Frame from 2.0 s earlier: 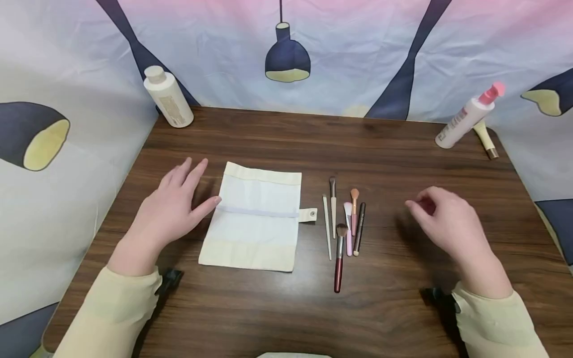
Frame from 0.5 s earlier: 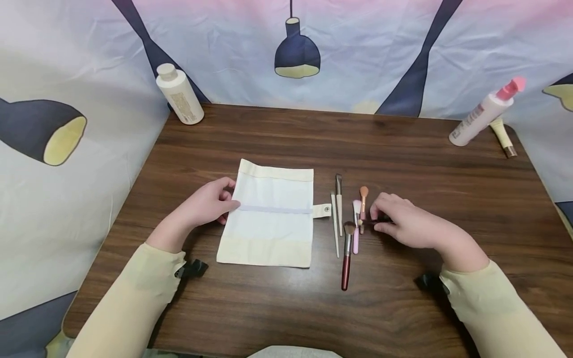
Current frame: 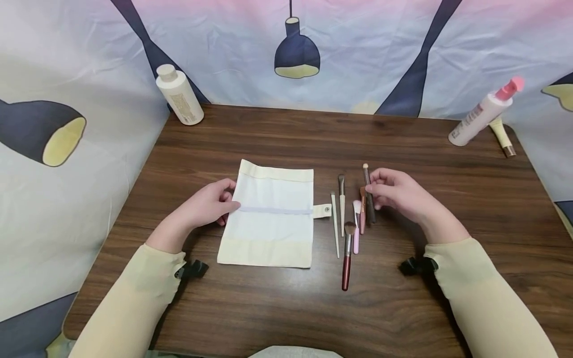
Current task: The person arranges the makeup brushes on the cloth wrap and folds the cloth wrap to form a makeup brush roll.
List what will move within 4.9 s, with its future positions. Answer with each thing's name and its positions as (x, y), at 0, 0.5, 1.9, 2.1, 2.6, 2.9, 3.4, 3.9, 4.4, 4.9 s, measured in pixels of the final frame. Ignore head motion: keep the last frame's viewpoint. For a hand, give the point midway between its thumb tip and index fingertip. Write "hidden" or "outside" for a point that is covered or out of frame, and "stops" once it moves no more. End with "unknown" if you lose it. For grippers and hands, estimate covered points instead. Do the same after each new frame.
slim black makeup brush: (369, 194) (327, 180) (309, 203) (309, 207) (306, 208) (307, 218) (308, 218) (306, 218) (310, 213) (310, 215)
right hand: (359, 188) (321, 165) (301, 185) (300, 187) (296, 187) (296, 191) (301, 189) (298, 190) (301, 189) (336, 175)

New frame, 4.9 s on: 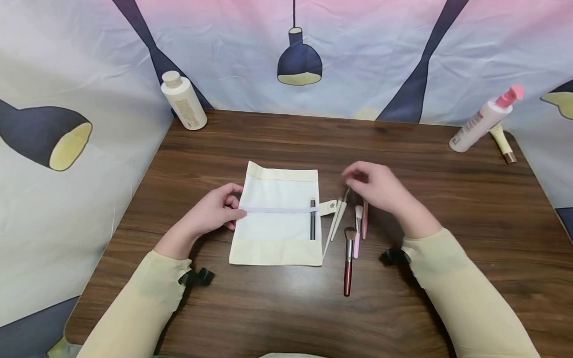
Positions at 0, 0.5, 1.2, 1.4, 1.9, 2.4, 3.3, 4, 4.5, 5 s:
orange-bristled rose makeup brush: (365, 218) (365, 214) (362, 206) (345, 193) (282, 179) (268, 194) (265, 218) stops
right hand: (339, 180) (357, 198) (350, 189) (336, 173) (281, 160) (265, 177) (259, 200) (319, 177) (345, 208) (345, 219)

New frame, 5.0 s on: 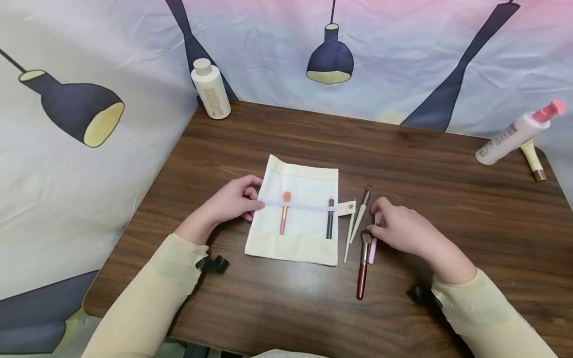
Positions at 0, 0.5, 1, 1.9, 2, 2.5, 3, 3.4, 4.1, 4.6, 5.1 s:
pink makeup brush with white bristles: (373, 244) (381, 237) (373, 203) (313, 178) (312, 179) (306, 185) (303, 193) (302, 199) (300, 210) stops
right hand: (365, 221) (369, 216) (363, 183) (310, 159) (309, 161) (301, 167) (296, 177) (295, 183) (293, 191) (293, 195) (294, 197)

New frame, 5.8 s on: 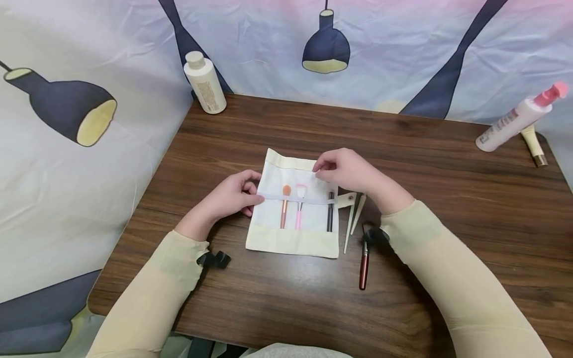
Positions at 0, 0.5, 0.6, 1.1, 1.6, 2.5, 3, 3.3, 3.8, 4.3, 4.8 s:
large dark red makeup brush: (365, 257) (365, 257) (365, 257) (365, 257) (365, 257) (372, 249) (357, 222) (337, 195) (320, 178) (324, 171) (322, 174)
right hand: (310, 174) (342, 191) (349, 198) (356, 225) (355, 230) (353, 222) (343, 196) (329, 167) (319, 153) stops

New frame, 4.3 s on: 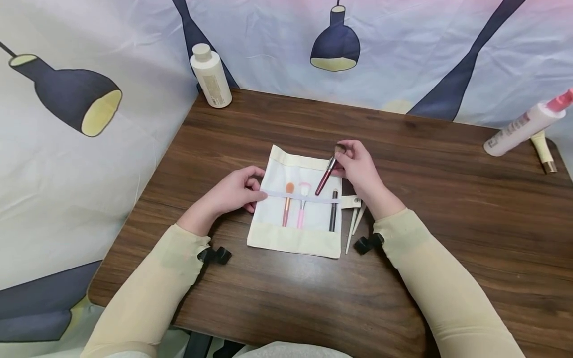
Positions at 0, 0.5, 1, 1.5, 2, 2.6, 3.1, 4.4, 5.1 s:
large dark red makeup brush: (329, 170) (327, 172) (323, 177) (326, 168) (302, 160) (284, 166) (276, 178) (271, 199) (270, 203)
right hand: (330, 148) (328, 150) (321, 154) (325, 144) (305, 137) (283, 145) (271, 156) (267, 179) (267, 182)

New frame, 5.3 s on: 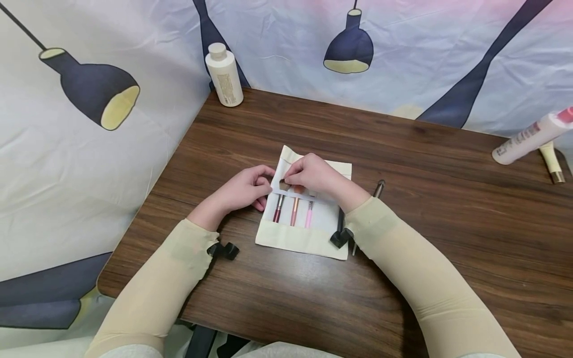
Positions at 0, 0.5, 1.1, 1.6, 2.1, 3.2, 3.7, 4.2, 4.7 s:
beige makeup brush with dark tip: (379, 189) (379, 189) (379, 189) (387, 209) (384, 210) (351, 177) (348, 168) (339, 182) (335, 193)
right hand: (277, 181) (313, 161) (367, 182) (370, 181) (366, 182) (343, 150) (342, 146) (327, 158) (319, 170)

